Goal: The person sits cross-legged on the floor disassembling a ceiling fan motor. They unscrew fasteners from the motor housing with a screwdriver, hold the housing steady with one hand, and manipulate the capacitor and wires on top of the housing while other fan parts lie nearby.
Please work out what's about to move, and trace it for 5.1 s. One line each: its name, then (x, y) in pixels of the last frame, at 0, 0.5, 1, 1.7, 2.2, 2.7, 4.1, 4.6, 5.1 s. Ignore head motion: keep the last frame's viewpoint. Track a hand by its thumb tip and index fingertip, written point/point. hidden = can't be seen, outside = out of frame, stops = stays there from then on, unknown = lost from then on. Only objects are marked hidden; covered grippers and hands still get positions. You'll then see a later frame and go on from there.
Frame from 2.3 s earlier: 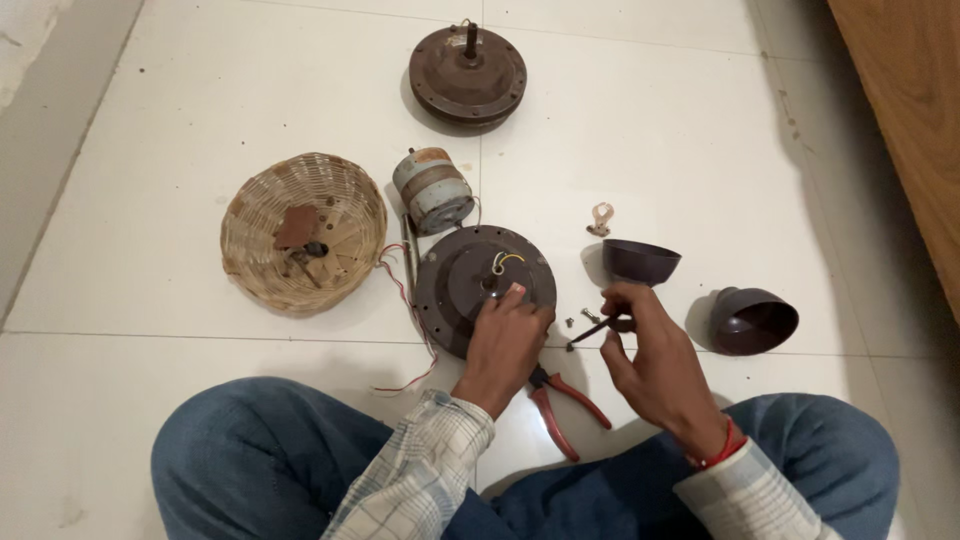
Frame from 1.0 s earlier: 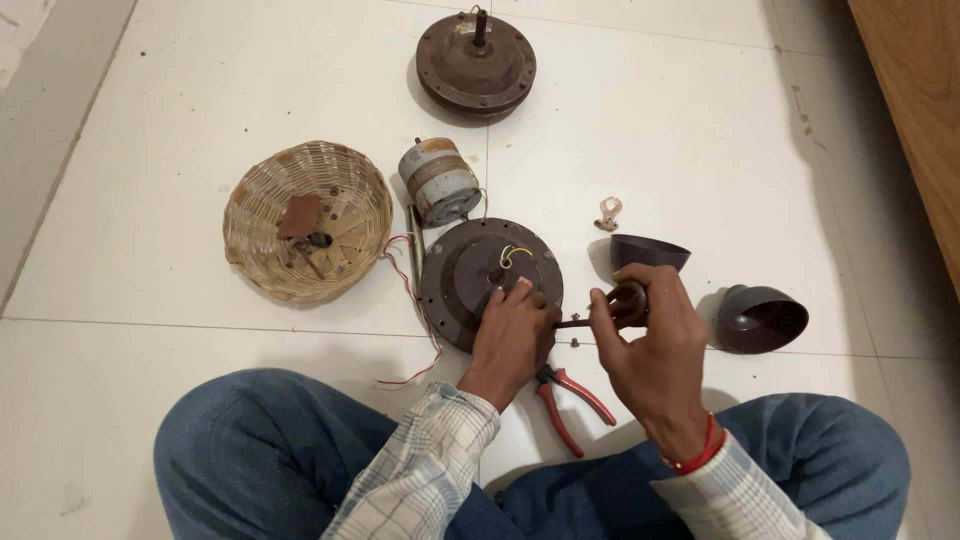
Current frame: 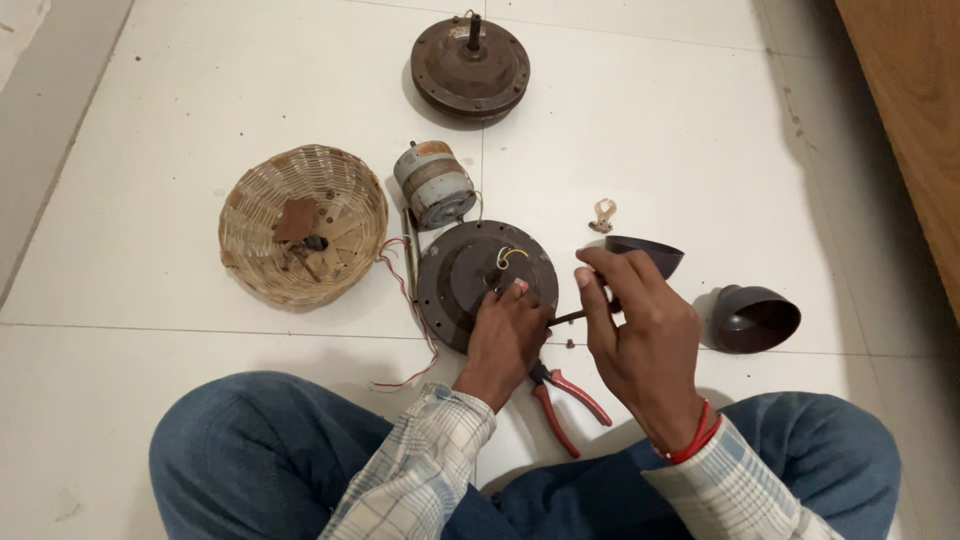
dark metal loop-handled screwdriver: (582, 314) (585, 304) (594, 287) (586, 288) (571, 289) (582, 291) (574, 292) (568, 290) (551, 303)
right hand: (581, 270)/(582, 253) (618, 269)/(609, 231) (618, 297)/(601, 228) (603, 271)/(605, 214) (599, 278)/(562, 261) (619, 259)/(609, 259) (589, 270)/(581, 237) (570, 280)/(569, 235) (558, 286)/(537, 268)

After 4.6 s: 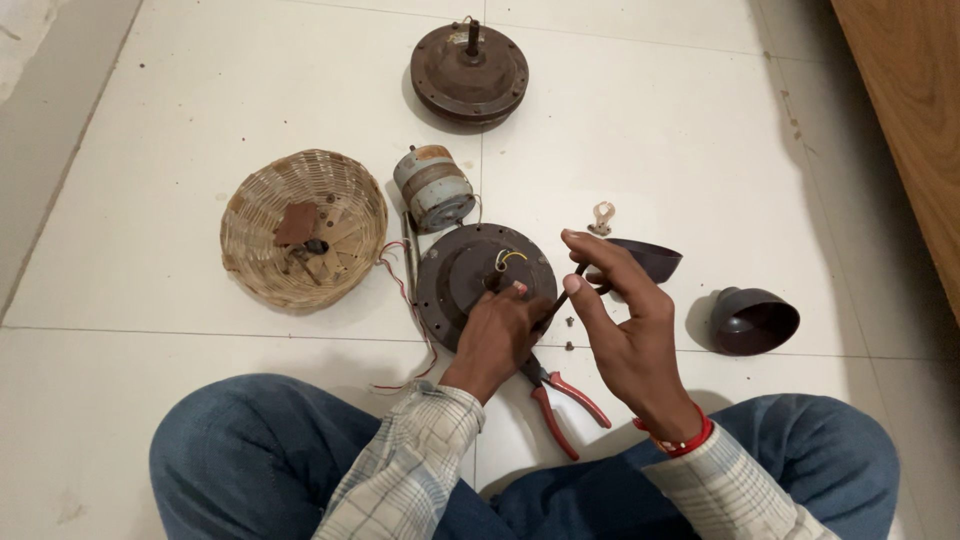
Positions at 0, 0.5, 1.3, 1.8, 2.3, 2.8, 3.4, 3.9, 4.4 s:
dark metal loop-handled screwdriver: (567, 293) (551, 306) (579, 312) (575, 302) (618, 291) (598, 289) (591, 291) (576, 286) (580, 289)
left hand: (540, 331)/(548, 308) (539, 334)/(538, 315) (535, 324)/(547, 305) (542, 334)/(540, 310) (563, 350)/(566, 305) (540, 324)/(557, 291) (542, 322)/(559, 284) (540, 315)/(555, 281) (567, 307)/(566, 292)
right hand: (570, 282)/(568, 238) (557, 288)/(537, 270) (574, 279)/(568, 242) (586, 279)/(601, 228) (650, 268)/(662, 236) (606, 273)/(627, 244) (578, 276)/(604, 237) (605, 284)/(561, 245) (593, 276)/(573, 231)

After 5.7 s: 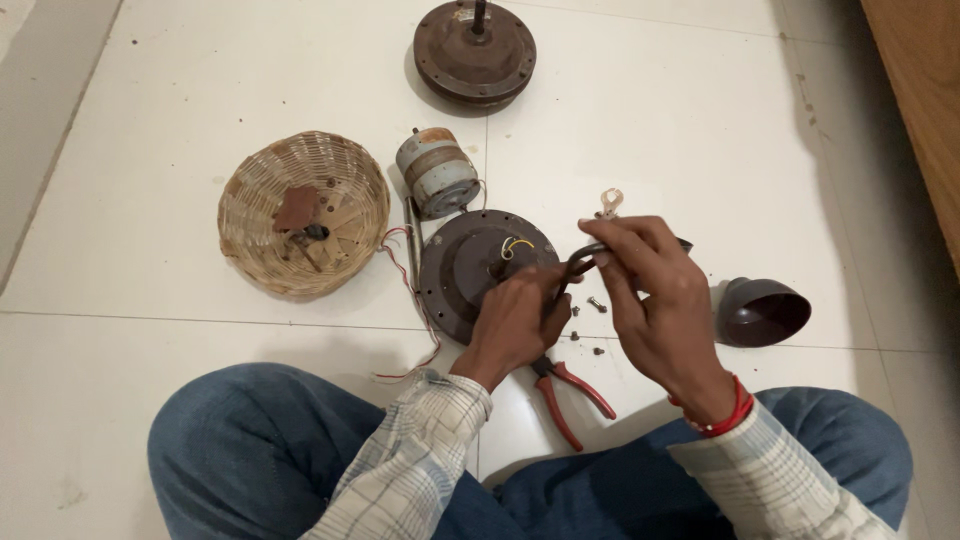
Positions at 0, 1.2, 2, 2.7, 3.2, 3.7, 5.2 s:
dark metal loop-handled screwdriver: (574, 266) (575, 266) (570, 266) (588, 270) (581, 265) (593, 288) (625, 307)
left hand: (567, 299)/(571, 277) (564, 296)/(563, 281) (568, 300)/(571, 289) (564, 301)/(571, 282) (570, 304)/(568, 292) (554, 301)/(574, 280) (566, 333)/(565, 319)
right hand: (601, 254)/(585, 223) (590, 274)/(567, 223) (597, 299)/(572, 212) (608, 259)/(579, 225) (592, 271)/(580, 217) (618, 268)/(585, 220) (644, 264)/(639, 238)

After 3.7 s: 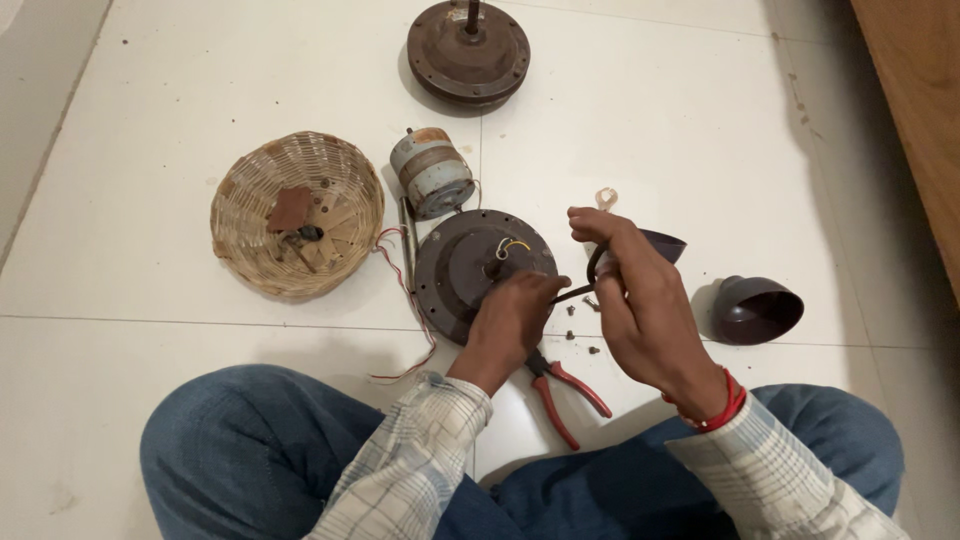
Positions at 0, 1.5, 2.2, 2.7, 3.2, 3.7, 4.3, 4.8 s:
dark metal loop-handled screwdriver: (588, 287) (620, 306) (620, 311) (622, 267) (611, 261) stops
left hand: (550, 300)/(569, 280) (561, 332)/(560, 318) (519, 254)/(518, 219) (517, 260)/(508, 233) (512, 257)/(516, 246) (509, 257)/(517, 243) (511, 255)/(508, 229) (512, 255)/(505, 229)
right hand: (612, 267)/(580, 219) (638, 263)/(633, 236) (612, 322)/(614, 260) (640, 280)/(661, 222) (624, 270)/(643, 200) (616, 268)/(632, 200) stops

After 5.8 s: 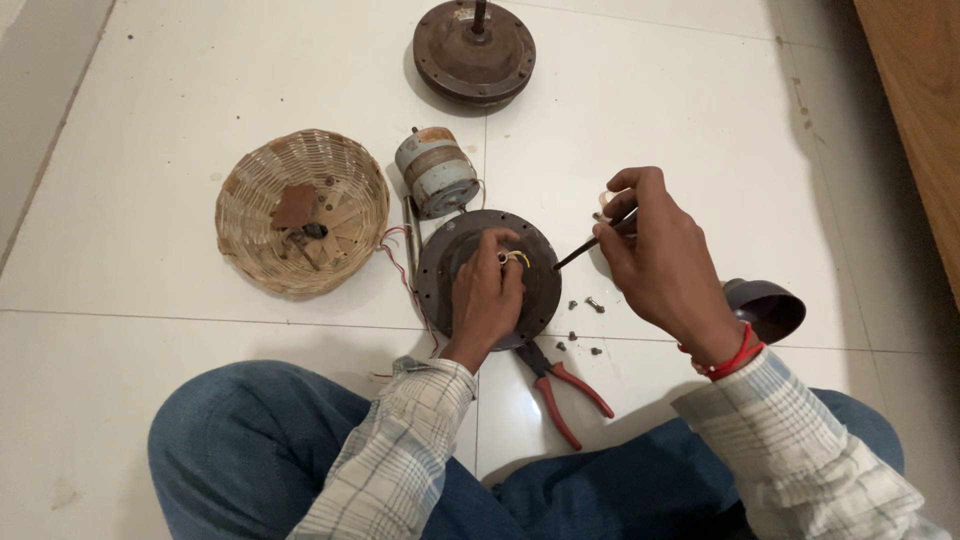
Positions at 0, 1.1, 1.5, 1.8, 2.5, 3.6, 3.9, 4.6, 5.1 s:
dark metal loop-handled screwdriver: (594, 241) (587, 270) (595, 269) (584, 271) (570, 300) (558, 305) (560, 305) (581, 308) (570, 312)
left hand: (511, 256)/(512, 236) (513, 265)/(510, 257) (512, 267)/(512, 255) (518, 268)/(517, 260) (529, 257)/(518, 279) (523, 255)/(514, 276) (526, 252)/(516, 272) (520, 251)/(519, 274) (530, 256)/(525, 279)
right hand: (598, 227)/(619, 190) (595, 256)/(624, 242) (612, 267)/(631, 260) (607, 260)/(625, 239) (598, 288)/(619, 288) (605, 304)/(626, 311) (598, 300)/(617, 307) (625, 312)/(613, 308) (613, 317)/(622, 324)

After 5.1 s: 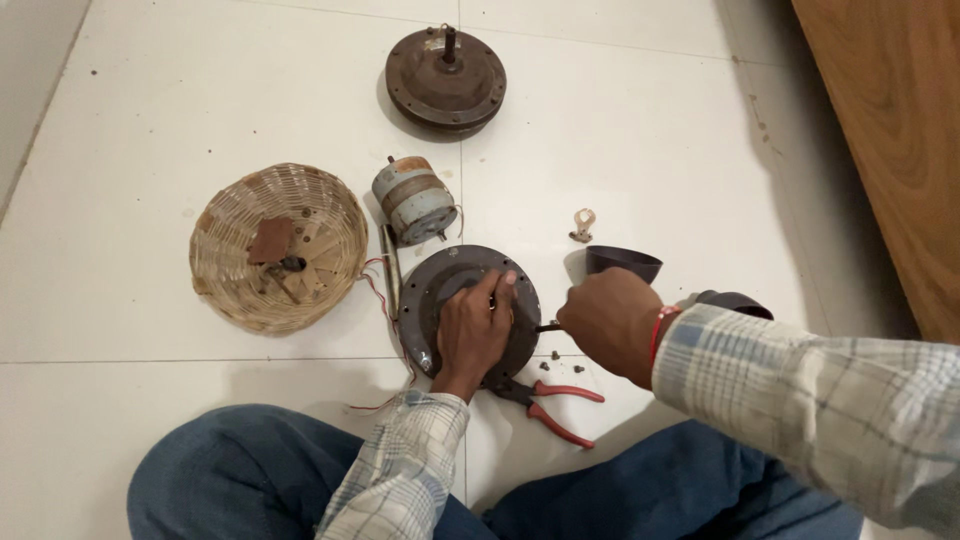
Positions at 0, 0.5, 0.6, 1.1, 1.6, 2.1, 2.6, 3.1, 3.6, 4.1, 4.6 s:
dark metal loop-handled screwdriver: (552, 327) (553, 313) (548, 315) (544, 324) (562, 316) (532, 296) (548, 299) (568, 304) (578, 292) (579, 297) (574, 291)
left hand: (511, 275)/(507, 297) (502, 266)/(496, 287) (505, 267)/(497, 287) (509, 267)/(506, 286) (504, 265)/(500, 286) (533, 298)/(533, 276) (541, 311)/(535, 304) (554, 316)/(554, 299) stops
right hand: (594, 331)/(603, 336) (584, 318)/(589, 310) (566, 315)/(596, 312) (593, 351)/(600, 335) (577, 309)/(606, 308) (568, 308)/(585, 304) (530, 309)/(524, 284) (567, 284)/(594, 268) (588, 306)/(585, 264) (592, 277)/(581, 232) (562, 285)/(558, 253)

